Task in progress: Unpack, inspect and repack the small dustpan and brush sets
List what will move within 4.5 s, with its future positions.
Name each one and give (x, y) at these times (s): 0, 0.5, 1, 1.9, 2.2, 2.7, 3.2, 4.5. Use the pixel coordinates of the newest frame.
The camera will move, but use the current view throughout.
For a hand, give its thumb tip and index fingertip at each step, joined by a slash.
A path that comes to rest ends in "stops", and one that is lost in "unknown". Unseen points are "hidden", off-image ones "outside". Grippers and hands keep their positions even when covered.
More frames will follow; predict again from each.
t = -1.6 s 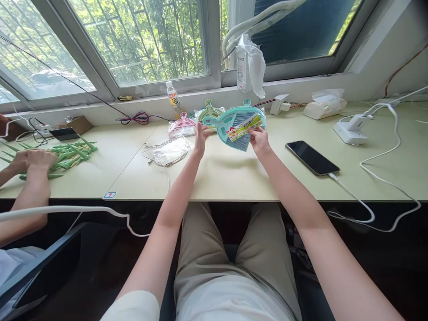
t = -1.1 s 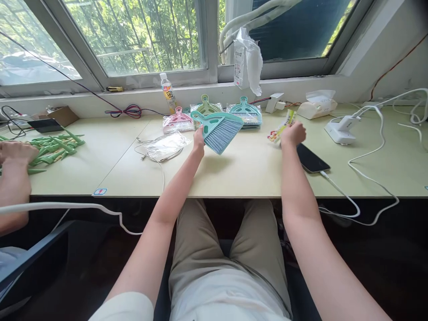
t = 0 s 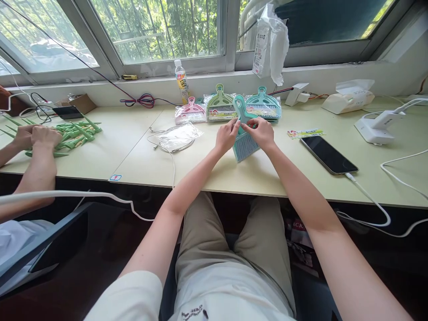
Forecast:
teal dustpan: (247, 132) (227, 131) (228, 141) (253, 151) (251, 150) (253, 151) (245, 137) (209, 109)
teal hand brush: (245, 136) (273, 115) (276, 148) (254, 150) (253, 149) (254, 150) (247, 138) (211, 108)
left hand: (240, 120)/(242, 123) (217, 118)/(217, 127) (213, 130)/(210, 137) (236, 133)/(233, 138) (229, 138)/(232, 127) (227, 137)/(234, 138) (239, 122)/(243, 121) (210, 116)/(207, 109)
right hand: (239, 122)/(246, 126) (269, 98)/(261, 110) (264, 139)/(275, 134) (246, 141)/(249, 139) (244, 140)/(246, 138) (242, 141)/(246, 140) (243, 124)/(246, 125) (284, 134)/(279, 132)

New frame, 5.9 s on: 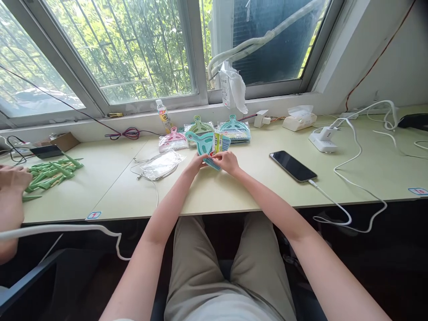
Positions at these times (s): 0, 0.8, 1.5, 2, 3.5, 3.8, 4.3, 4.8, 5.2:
teal dustpan: (210, 147) (210, 148) (210, 151) (212, 151) (208, 145) (208, 145) (210, 146) (213, 143) (218, 144)
colourful paper label: (217, 144) (229, 169) (226, 169) (220, 156) (217, 149) (216, 149) (218, 148) (223, 143) (226, 143)
left hand: (212, 155)/(207, 151) (210, 156)/(206, 150) (211, 155)/(207, 151) (215, 156)/(211, 152) (208, 153)/(204, 144) (208, 153)/(204, 144) (209, 154)/(206, 145) (201, 145)/(198, 142) (182, 159)/(180, 155)
right hand: (212, 158)/(211, 159) (231, 149)/(231, 145) (225, 158)/(228, 156) (229, 148)/(231, 146) (221, 152)/(220, 150) (220, 151)/(220, 150) (221, 151)/(222, 150) (223, 147)/(227, 146) (227, 147)/(230, 146)

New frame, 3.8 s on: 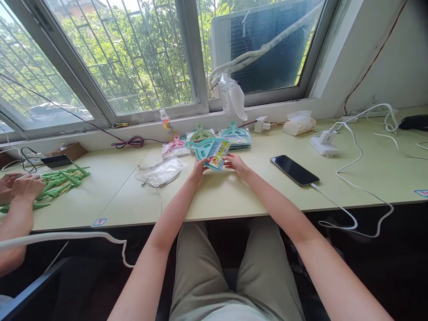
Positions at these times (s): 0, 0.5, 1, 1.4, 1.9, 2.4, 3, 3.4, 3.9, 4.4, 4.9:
teal dustpan: (210, 152) (212, 152) (215, 149) (220, 150) (222, 149) (219, 153) (216, 156) (213, 154) (212, 156) (212, 156) (218, 151)
teal hand brush: (211, 151) (213, 151) (217, 149) (221, 149) (223, 148) (220, 151) (217, 153) (214, 152) (213, 155) (214, 154) (220, 150)
colourful paper label: (218, 155) (220, 155) (224, 149) (227, 150) (230, 149) (227, 150) (222, 153) (221, 152) (219, 154) (220, 154) (227, 151)
clear plastic bag: (163, 171) (163, 171) (163, 171) (160, 174) (175, 151) (170, 157) (174, 158) (176, 154) (178, 144) (179, 152) (189, 139)
left hand: (210, 160)/(206, 151) (211, 160)/(208, 151) (203, 152)/(200, 149) (185, 165)/(183, 162) (187, 156)/(194, 151) (172, 157)/(178, 154) (187, 168)/(189, 164) (183, 164)/(187, 162) (186, 158)/(187, 149) (192, 157)/(194, 146) (198, 158)/(206, 147)
right hand: (222, 157)/(222, 156) (223, 157)/(223, 157) (225, 153)/(229, 152) (229, 153)/(231, 152) (231, 153)/(234, 152) (229, 155)/(232, 153) (225, 157)/(227, 155) (221, 154)/(226, 153) (220, 156)/(224, 155) (222, 157)/(225, 155) (227, 156)/(230, 153)

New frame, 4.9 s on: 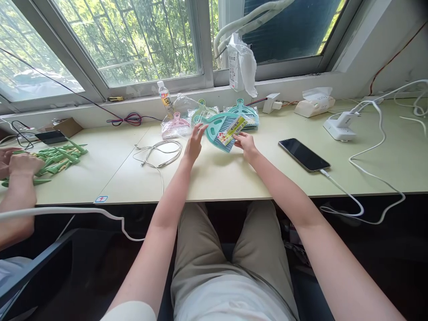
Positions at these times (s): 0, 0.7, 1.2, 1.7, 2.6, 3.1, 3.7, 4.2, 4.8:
colourful paper label: (231, 131) (234, 128) (227, 130) (229, 128) (226, 132) (225, 131) (223, 133) (226, 136) (230, 129)
clear plastic bag: (191, 114) (198, 112) (206, 118) (209, 117) (212, 119) (213, 121) (212, 123) (217, 127) (222, 119)
left hand: (200, 137)/(209, 126) (202, 130)/(193, 118) (209, 130)/(210, 127) (219, 136)/(215, 127) (218, 141)/(213, 131) (217, 142)/(213, 132) (215, 141)/(212, 133) (219, 145)/(216, 138) (204, 126)/(214, 127)

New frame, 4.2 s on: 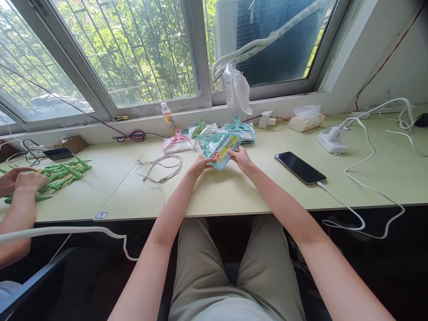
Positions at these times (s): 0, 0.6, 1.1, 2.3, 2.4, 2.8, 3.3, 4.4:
teal dustpan: (219, 148) (223, 141) (225, 138) (227, 144) (225, 142) (225, 140) (216, 143) (219, 145)
teal hand brush: (221, 148) (224, 141) (225, 138) (227, 145) (226, 143) (226, 141) (216, 143) (220, 146)
clear plastic bag: (216, 144) (220, 136) (224, 135) (227, 146) (226, 145) (227, 141) (218, 143) (221, 146)
left hand: (218, 160)/(216, 153) (204, 142)/(214, 143) (223, 148)/(222, 146) (225, 155)/(221, 151) (226, 156)/(221, 151) (226, 155)/(216, 146) (208, 153)/(208, 149) (211, 158)/(213, 150)
right hand: (225, 151)/(230, 146) (228, 145)/(235, 142) (230, 144)/(236, 142) (230, 151)/(238, 145) (230, 152)/(238, 147) (229, 148)/(238, 143) (239, 147)/(236, 136) (233, 144)/(234, 140)

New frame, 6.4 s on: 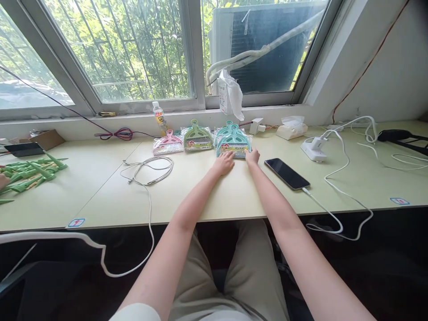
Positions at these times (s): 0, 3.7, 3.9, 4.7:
teal dustpan: (233, 144) (233, 143) (233, 148) (199, 151)
teal hand brush: (233, 145) (233, 143) (233, 149) (200, 152)
colourful paper label: (234, 149) (233, 150) (235, 156) (207, 157)
clear plastic bag: (233, 145) (233, 144) (235, 150) (202, 152)
left hand: (234, 163)/(235, 154) (183, 158)/(185, 147) (185, 157)/(188, 150) (190, 151)/(193, 150)
right hand: (245, 151)/(247, 148) (249, 154)/(250, 152) (254, 149)/(250, 147) (209, 158)/(213, 162)

